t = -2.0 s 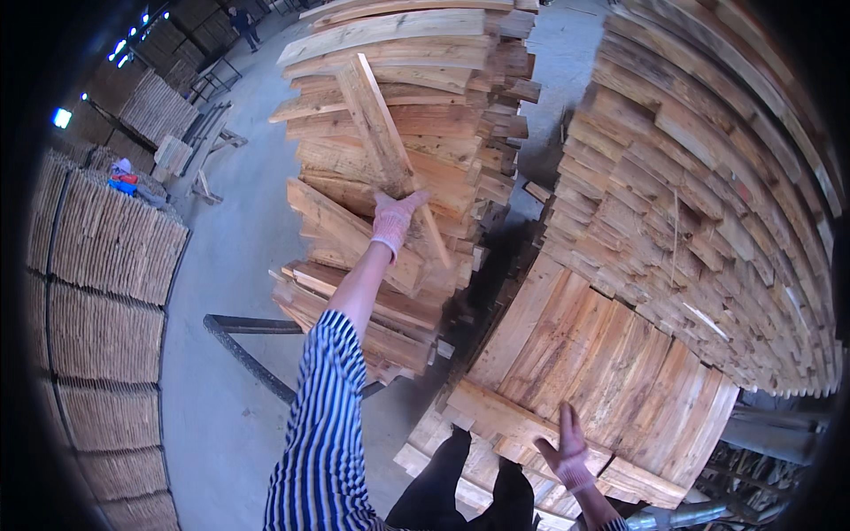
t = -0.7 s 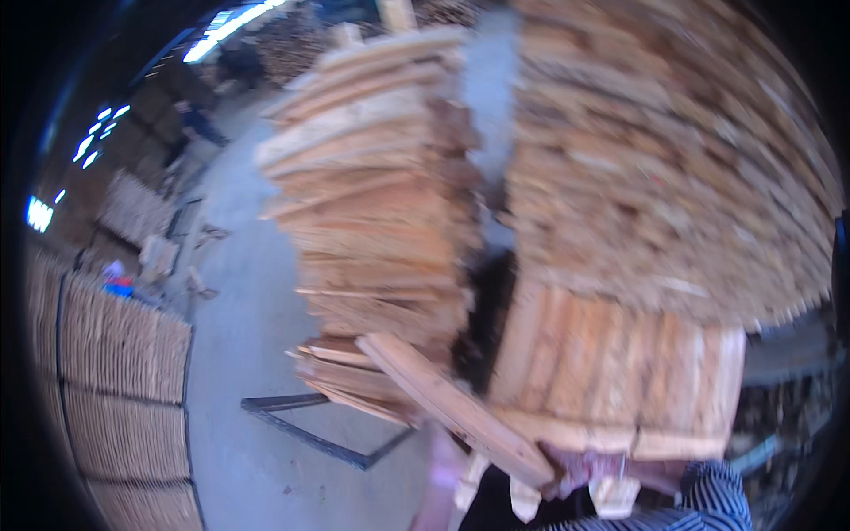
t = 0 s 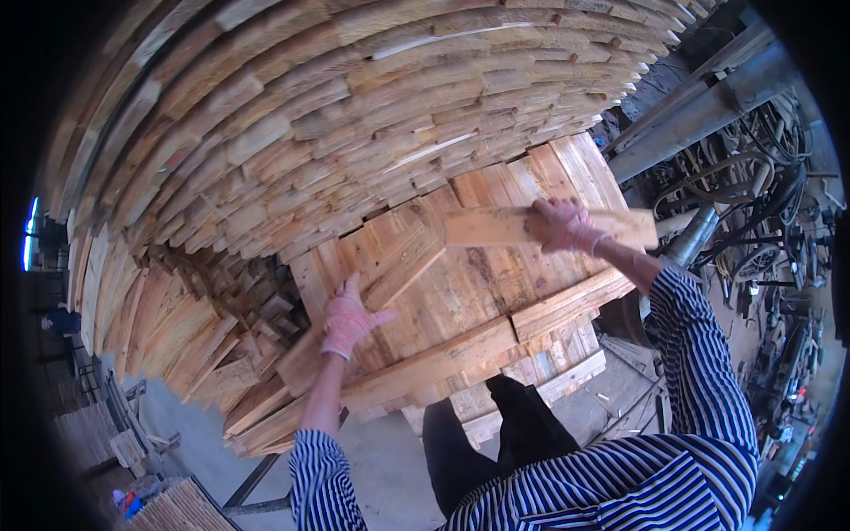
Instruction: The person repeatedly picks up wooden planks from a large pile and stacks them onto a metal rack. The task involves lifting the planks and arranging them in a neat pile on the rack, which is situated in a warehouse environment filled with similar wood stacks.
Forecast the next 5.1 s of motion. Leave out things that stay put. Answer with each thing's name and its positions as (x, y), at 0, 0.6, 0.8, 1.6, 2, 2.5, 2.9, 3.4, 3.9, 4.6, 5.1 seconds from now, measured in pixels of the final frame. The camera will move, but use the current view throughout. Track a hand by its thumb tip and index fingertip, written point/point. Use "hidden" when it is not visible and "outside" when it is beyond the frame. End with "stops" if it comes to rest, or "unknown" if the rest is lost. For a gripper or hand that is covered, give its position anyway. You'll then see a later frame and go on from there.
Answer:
long light wooden plank: (368, 305) (367, 252) (371, 253) (389, 229) stops
short light wooden plank: (551, 228) (515, 187) (522, 184) (533, 178) stops
bunch of thin wooden planks: (266, 414) (266, 414) (266, 414) (266, 414) (273, 422) (265, 427) (251, 440) (239, 441) (212, 432) (214, 447) (215, 458)
left hand: (384, 319)/(346, 273) (408, 257)/(377, 213) (410, 262)/(363, 235) (312, 408)/(322, 410) (307, 412)/(317, 393) (306, 426)/(316, 406) (302, 412)/(308, 410) (274, 452)/(284, 422) (214, 425)/(221, 422) unknown
right hand: (537, 252)/(527, 208) (533, 202)/(513, 164) (544, 198)/(524, 162) (302, 364)/(311, 339) (299, 371)/(312, 364) (305, 389)/(318, 373) (285, 434)/(281, 397) (290, 436)/(265, 402) (239, 415)/(204, 381) (402, 377)/(410, 343) (438, 332)/(455, 306)

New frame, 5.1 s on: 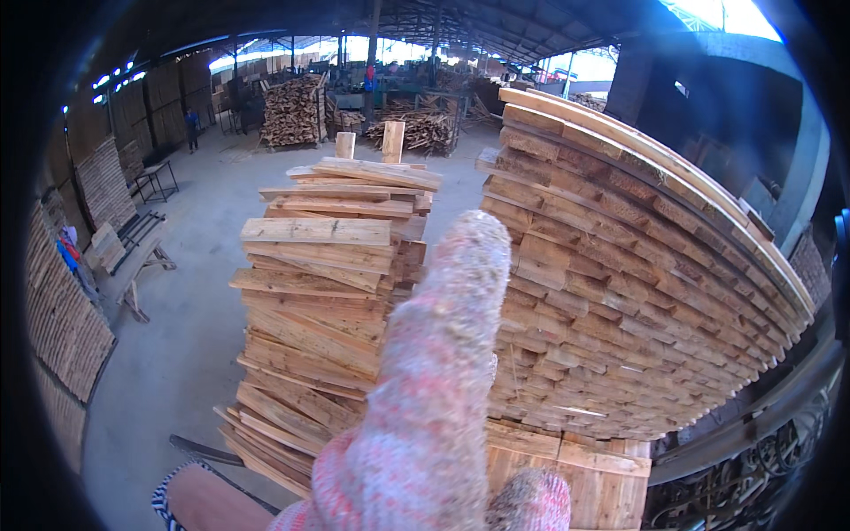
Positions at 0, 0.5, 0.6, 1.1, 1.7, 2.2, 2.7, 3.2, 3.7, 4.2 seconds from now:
bundle of pale wide planks: (316, 235) (316, 235) (316, 235) (316, 235) (303, 252) (299, 263) (295, 286) (335, 387) (354, 410) (400, 408)
left hand: (532, 450)/(452, 290) (457, 403)/(429, 343) (380, 343)/(375, 331) (353, 284)/(339, 296) (353, 299)/(346, 301) (340, 306)/(345, 297) (298, 304)/(317, 303) (339, 427)/(343, 422) (353, 453)/(355, 448) (390, 469)/(389, 454)
right hand: (489, 512)/(503, 506) (453, 502)/(474, 492) (433, 492)/(455, 478) (352, 325)/(376, 293) (329, 252)/(352, 233) (318, 260)/(342, 232) (325, 308)/(351, 285) (351, 386)/(348, 396) (371, 422)/(365, 424) (434, 480)/(426, 456)

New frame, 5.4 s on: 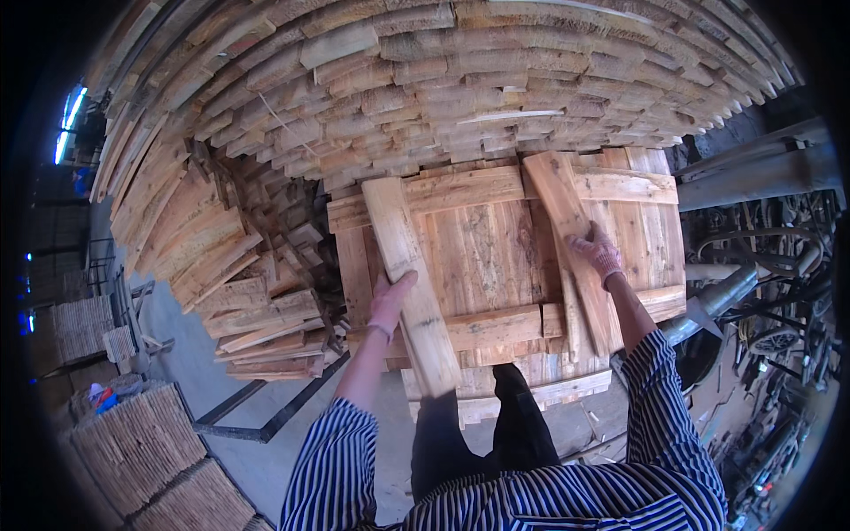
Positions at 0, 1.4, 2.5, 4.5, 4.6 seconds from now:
bundle of pale wide planks: (412, 285) (371, 282) (362, 269) stops
bundle of orange-brown planks: (158, 177) (158, 177) (158, 177) (249, 242) (254, 237)
left hand: (407, 276)/(394, 273) (351, 279)/(345, 277) (382, 272)/(350, 270) (232, 284)/(252, 247) (233, 276)/(258, 242)
right hand: (559, 239)/(576, 229) (514, 249)/(546, 216) (214, 204)/(237, 159) (308, 324)/(320, 241) (312, 329)/(327, 247)

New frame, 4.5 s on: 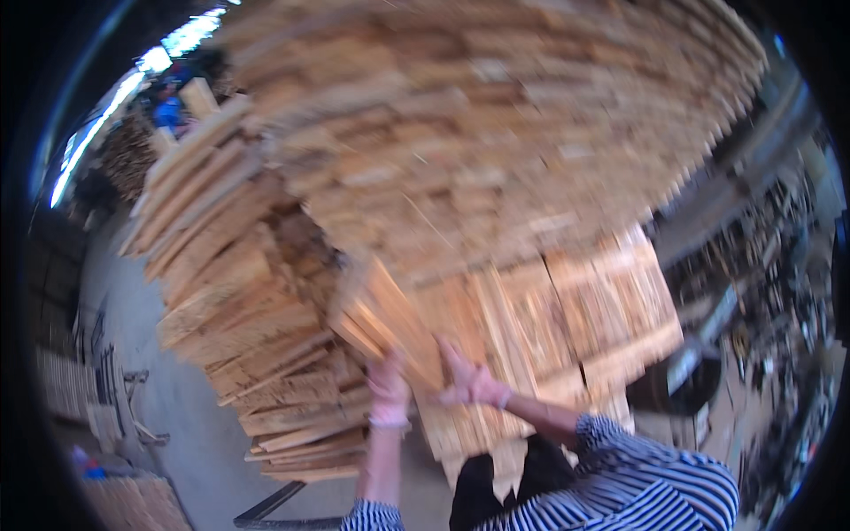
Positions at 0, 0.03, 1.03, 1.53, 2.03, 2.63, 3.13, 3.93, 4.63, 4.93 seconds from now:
bundle of orange-brown planks: (389, 325) (393, 321) (524, 327) (529, 350) (525, 321) stops
bundle of bark-speckled planks: (234, 306) (234, 306) (234, 306) (234, 306) (211, 307) (211, 309) (222, 362) (318, 472) (277, 410) (371, 322)
left hand: (386, 356)/(386, 330) (385, 350)/(390, 327) (506, 333)/(494, 333) (430, 370)/(396, 380) (231, 285)/(235, 319) (239, 278)/(238, 341) (243, 366)/(251, 369) (352, 476)/(363, 468) (350, 443)/(328, 424) (486, 403)/(448, 366)
right hand: (429, 397)/(436, 330) (432, 401)/(441, 335) (546, 370)/(557, 336) (522, 357)/(536, 325) (470, 371)/(480, 328) (267, 277)/(290, 264) (290, 383)/(307, 345) (361, 455)/(369, 460) (401, 457)/(361, 366) (487, 404)/(468, 300)

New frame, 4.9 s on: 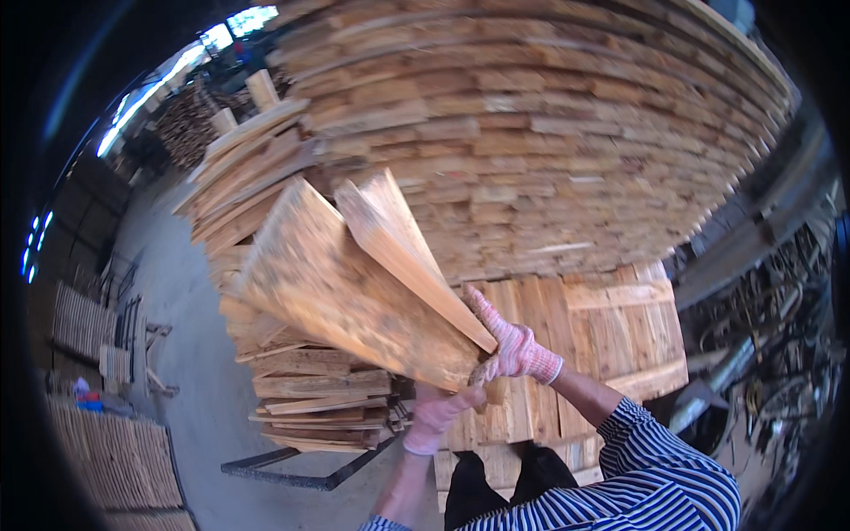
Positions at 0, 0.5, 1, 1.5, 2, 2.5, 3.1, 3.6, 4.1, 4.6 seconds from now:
bundle of bark-speckled planks: (372, 292) (496, 312) (523, 372) (541, 355) (564, 355) (578, 346) (601, 350) (607, 340) stops
knotty tan wooden plank: (314, 291) (314, 291) (314, 291) (314, 291) (314, 291) (314, 291) (314, 291) (314, 291) (319, 288) (241, 352)
left hand: (466, 388)/(441, 349) (494, 382)/(497, 354) (501, 363)/(516, 363) (542, 370)/(550, 372) (558, 361)/(554, 361) (572, 349)/(566, 348) (593, 396)/(594, 346) (570, 365)/(557, 330) (339, 292)/(306, 274) (237, 349)/(246, 352)
right hand: (470, 391)/(468, 293) (530, 384)/(533, 332) (577, 368)/(592, 349) (564, 375)/(582, 350) (590, 353)/(606, 337) (617, 347)/(632, 327) (652, 353)/(659, 337) (648, 357)/(653, 334) (545, 396)/(546, 364) (335, 340)/(328, 302)

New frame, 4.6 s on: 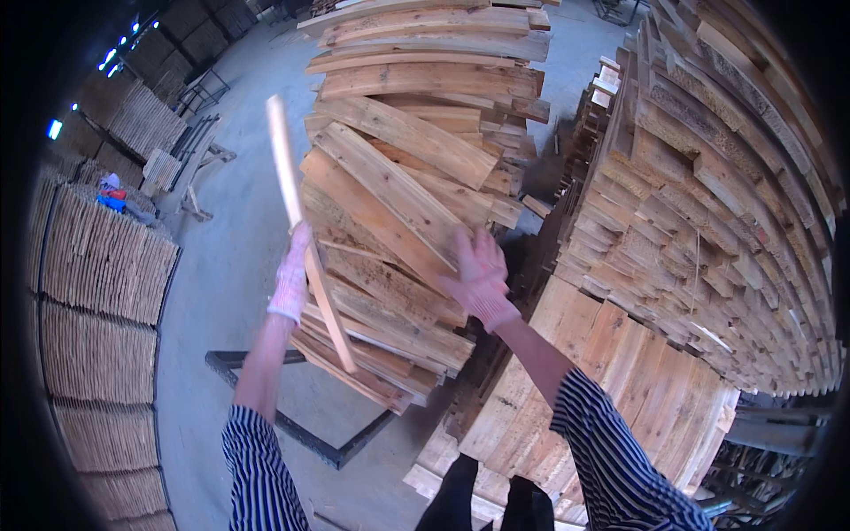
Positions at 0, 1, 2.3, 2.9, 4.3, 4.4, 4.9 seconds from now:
knotty tan wooden plank: (305, 239) (418, 312) (660, 460) (682, 461) (655, 518) (660, 497) (629, 349)
pale narrow wooden plank: (396, 190) (462, 320) (704, 457) (705, 446) stops
orange-toned wooden plank: (372, 219) (442, 327) (659, 457) (722, 464) (722, 448) stops
left hand: (303, 234)/(310, 239) (431, 331)/(453, 315) (674, 409)/(657, 405) (687, 408)/(676, 408) (568, 521)/(563, 509) (559, 519)/(550, 508) (478, 477)/(472, 467)
right hand: (440, 286)/(459, 236) (523, 444)/(532, 377) (700, 448)/(710, 443) (707, 459)/(718, 451) (636, 505)/(636, 509) (629, 496)/(649, 497) (603, 363)/(612, 328)

